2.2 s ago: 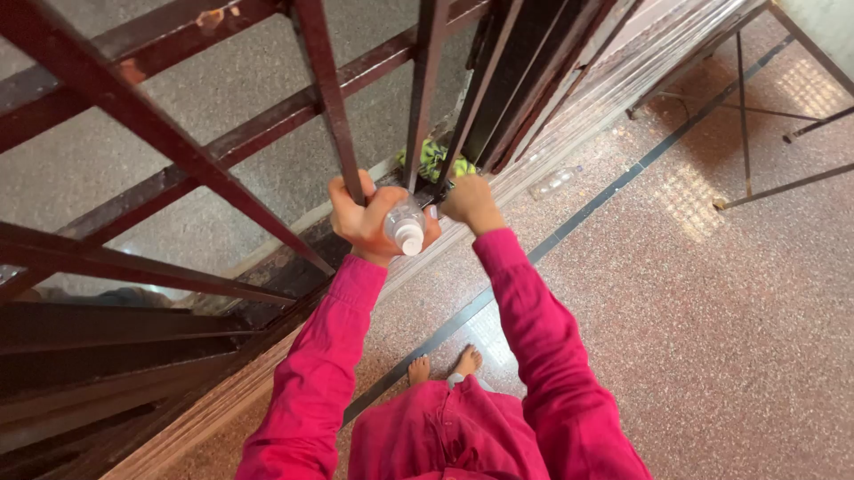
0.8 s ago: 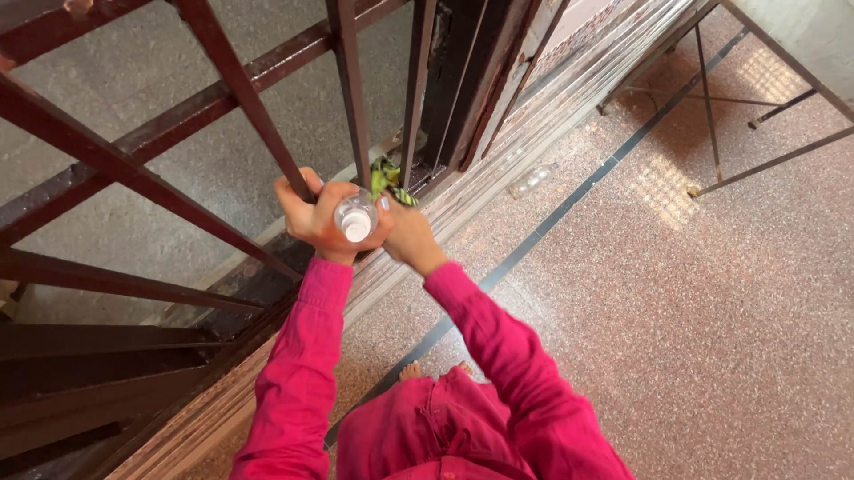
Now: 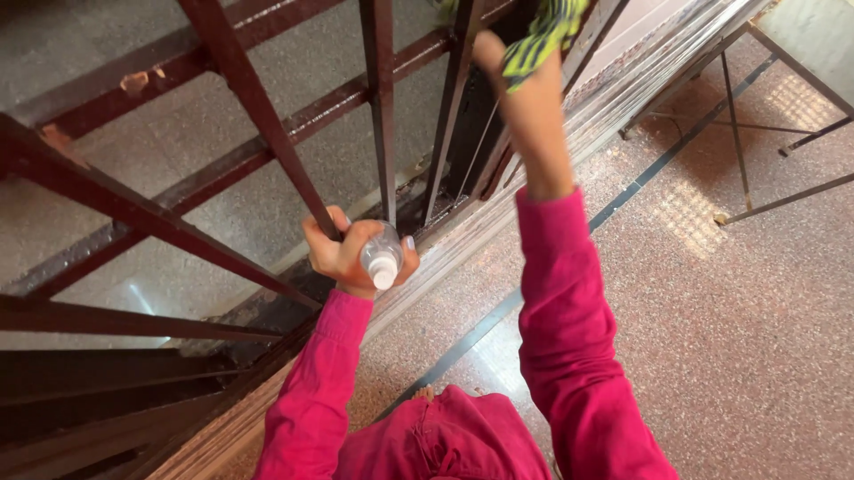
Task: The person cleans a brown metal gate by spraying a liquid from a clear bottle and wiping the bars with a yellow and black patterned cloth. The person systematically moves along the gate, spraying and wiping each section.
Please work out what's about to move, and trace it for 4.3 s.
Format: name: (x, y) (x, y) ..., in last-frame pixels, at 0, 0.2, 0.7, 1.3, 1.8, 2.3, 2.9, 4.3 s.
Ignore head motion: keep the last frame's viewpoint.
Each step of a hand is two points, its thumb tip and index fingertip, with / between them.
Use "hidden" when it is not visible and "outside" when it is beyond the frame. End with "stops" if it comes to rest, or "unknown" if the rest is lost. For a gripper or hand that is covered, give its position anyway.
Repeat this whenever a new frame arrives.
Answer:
clear spray bottle with white top: (382, 256) (384, 254) (384, 261) (392, 249) (395, 246) (395, 244) (404, 236) (408, 232)
yellow and black patterned cloth: (536, 40) (484, 56) (550, 85) outside outside (515, 117) (487, 62) (467, 81)
left hand: (406, 233)/(380, 230) (408, 233)/(381, 230) (408, 237)/(381, 233) (414, 225)/(385, 222) (418, 227)/(388, 219) (415, 222)/(387, 220) (420, 215)/(390, 214) (424, 217)/(392, 215)
right hand: (479, 42)/(493, 38) (494, 35)/(490, 4) (512, 90)/(519, 94) outside outside (495, 134)/(516, 96) (553, 14)/outside (469, 40)/(453, 68)

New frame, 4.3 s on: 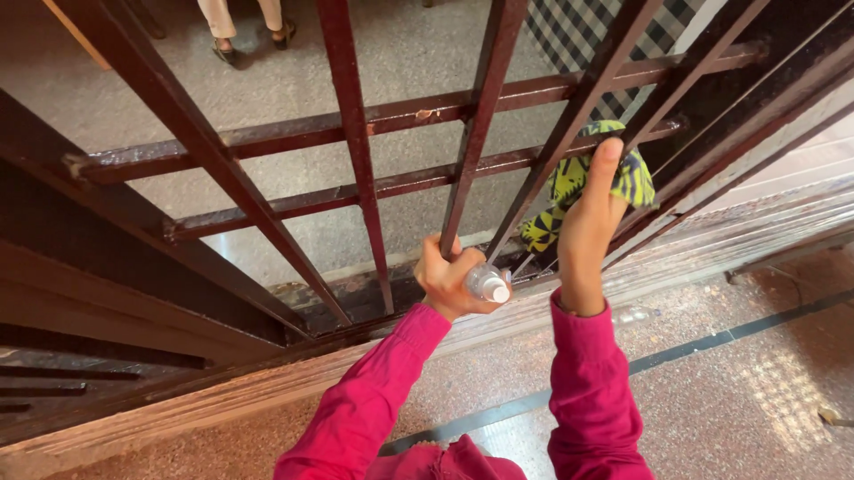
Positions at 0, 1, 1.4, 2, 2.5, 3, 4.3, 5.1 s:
clear spray bottle with white top: (486, 283) (470, 276) (462, 271) (524, 275) (528, 263) (526, 267) (527, 272) (525, 277)
yellow and black patterned cloth: (594, 180) (530, 234) (697, 219) (633, 177) (579, 237) (699, 135) (574, 344) (524, 251)
left hand: (505, 276)/(479, 263) (485, 261)/(467, 256) (487, 259)/(464, 262) (545, 261)/(534, 252) (540, 258)/(529, 253) (535, 253)/(522, 249) stops
right hand: (612, 150)/(585, 164) (542, 240)/(530, 220) (667, 242)/(687, 209) (591, 186)/(609, 153) (560, 251)/(564, 229) (717, 118)/(738, 90) (601, 326)/(578, 318) (514, 287)/(525, 259)

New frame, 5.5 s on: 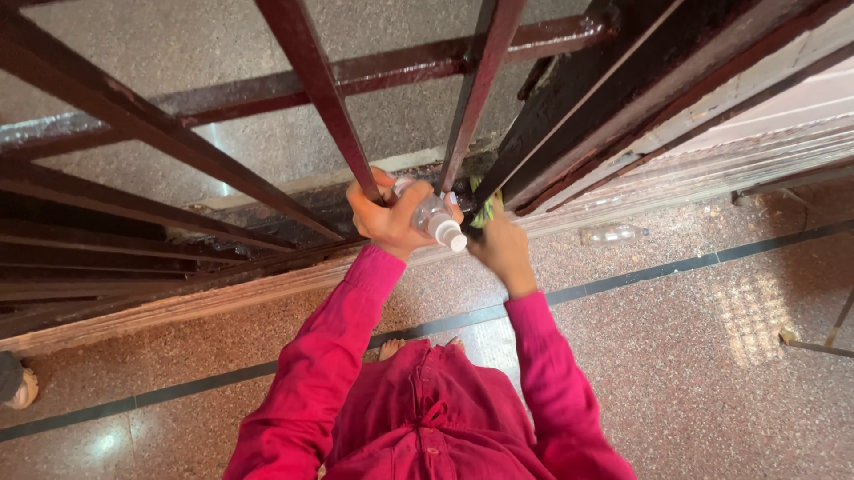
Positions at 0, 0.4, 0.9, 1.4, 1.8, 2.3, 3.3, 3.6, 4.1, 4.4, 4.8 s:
yellow and black patterned cloth: (484, 207) (490, 232) (476, 218) (467, 212) (460, 184) (455, 292) (493, 223) (575, 132) (609, 66) (585, 122) (484, 184)
right hand: (462, 237)/(482, 203) (480, 248)/(485, 248) (434, 252)/(451, 212) (444, 256)/(444, 227) (428, 215)/(435, 194) (500, 261)/(482, 261) (476, 249)/(478, 227) (533, 154)/(554, 130) (574, 98)/(605, 74) (536, 146)/(548, 129) (471, 201)/(482, 184)

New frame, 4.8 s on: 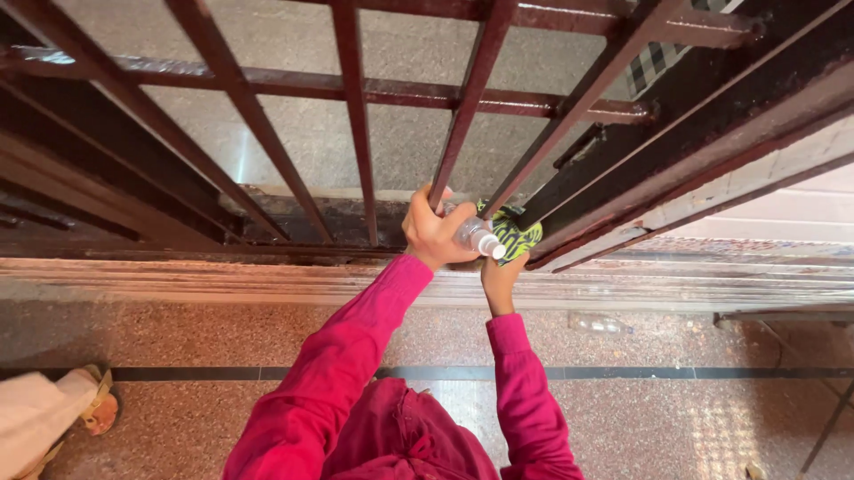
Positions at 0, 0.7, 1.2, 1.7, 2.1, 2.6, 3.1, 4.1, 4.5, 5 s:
clear spray bottle with white top: (474, 233) (477, 236) (477, 234) (384, 280) (349, 267) (340, 242) (338, 244) (334, 260) (338, 263) (346, 260)
yellow and black patterned cloth: (511, 233) (585, 181) (553, 190) (519, 249) (550, 176) (488, 238) (581, 161) (488, 171) (439, 239) (479, 170)
left hand: (487, 228)/(472, 209) (490, 234)/(477, 212) (491, 232)/(475, 214) (406, 271)/(382, 263) (372, 252)/(351, 243) (361, 246)/(344, 231) (356, 245)/(340, 232) (354, 251)/(336, 239) (352, 260)/(339, 242) (364, 254)/(344, 239)
right hand: (495, 245)/(509, 233) (604, 165)/(651, 144) (537, 217)/(596, 192) (516, 269)/(521, 246) (545, 180)/(561, 153) (482, 239)/(491, 230) (564, 163)/(598, 152) (454, 198)/(498, 189) (423, 247)/(430, 231) (508, 195)/(532, 157)

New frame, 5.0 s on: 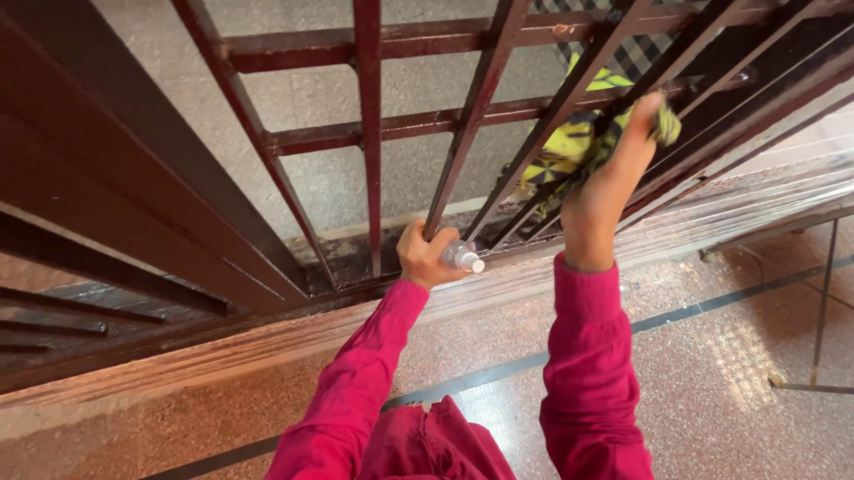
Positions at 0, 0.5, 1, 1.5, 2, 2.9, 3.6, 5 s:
clear spray bottle with white top: (459, 256) (459, 256) (457, 255) (448, 291) (368, 275) (374, 267) (376, 262) (375, 269)
yellow and black patterned cloth: (587, 136) (502, 240) (512, 149) (470, 223) (528, 155) (474, 248) (435, 236) (446, 243)
left hand: (473, 247)/(454, 238) (471, 248)/(454, 239) (478, 254)/(451, 236) (458, 293)/(442, 276) (392, 268)/(374, 267) (393, 254)/(375, 248) (396, 246)/(375, 238) (390, 254)/(373, 250)
right hand: (638, 142)/(623, 116) (506, 245)/(500, 238) (505, 165)/(510, 154) (467, 221)/(462, 220) (562, 156)/(548, 146) (456, 272)/(459, 248) (433, 249)/(426, 238) (459, 255)/(463, 235)

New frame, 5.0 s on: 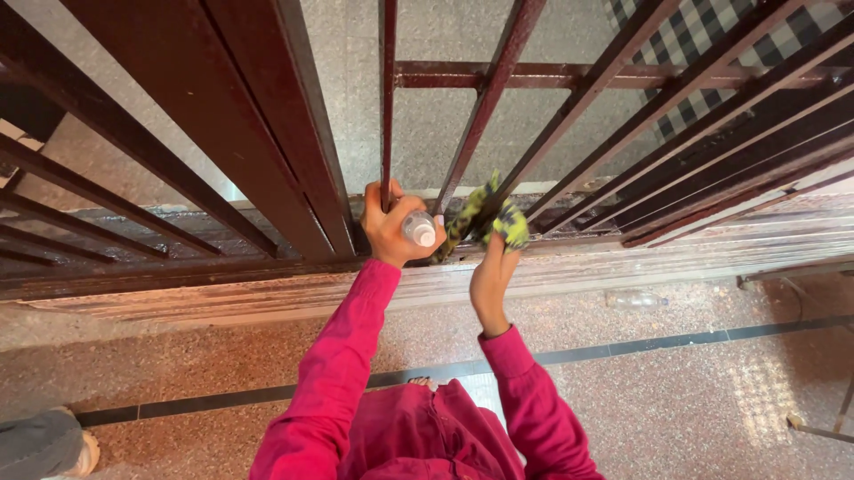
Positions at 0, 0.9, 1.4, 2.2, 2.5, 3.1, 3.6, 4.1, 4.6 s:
clear spray bottle with white top: (418, 228) (414, 230) (414, 229) (415, 232) (414, 234) (415, 231) (410, 229) (407, 223) (549, 256)
yellow and black patterned cloth: (488, 217) (467, 224) (631, 219) (533, 229) (598, 138) (470, 241) (728, 143) (559, 246) (812, 137)
left hand: (435, 216)/(420, 208) (432, 216)/(416, 207) (430, 217)/(416, 207) (431, 219)/(416, 210) (433, 221)/(417, 210) (435, 216)/(418, 208) (429, 213)/(415, 207) (430, 210)/(412, 203) (578, 270)/(573, 205)
right hand: (500, 230)/(506, 212) (475, 233)/(469, 223) (604, 244)/(625, 216) (516, 254)/(518, 234) (508, 176)/(518, 136) (463, 268)/(460, 253) (660, 173)/(687, 150) (588, 267)/(571, 248) (732, 169)/(806, 131)

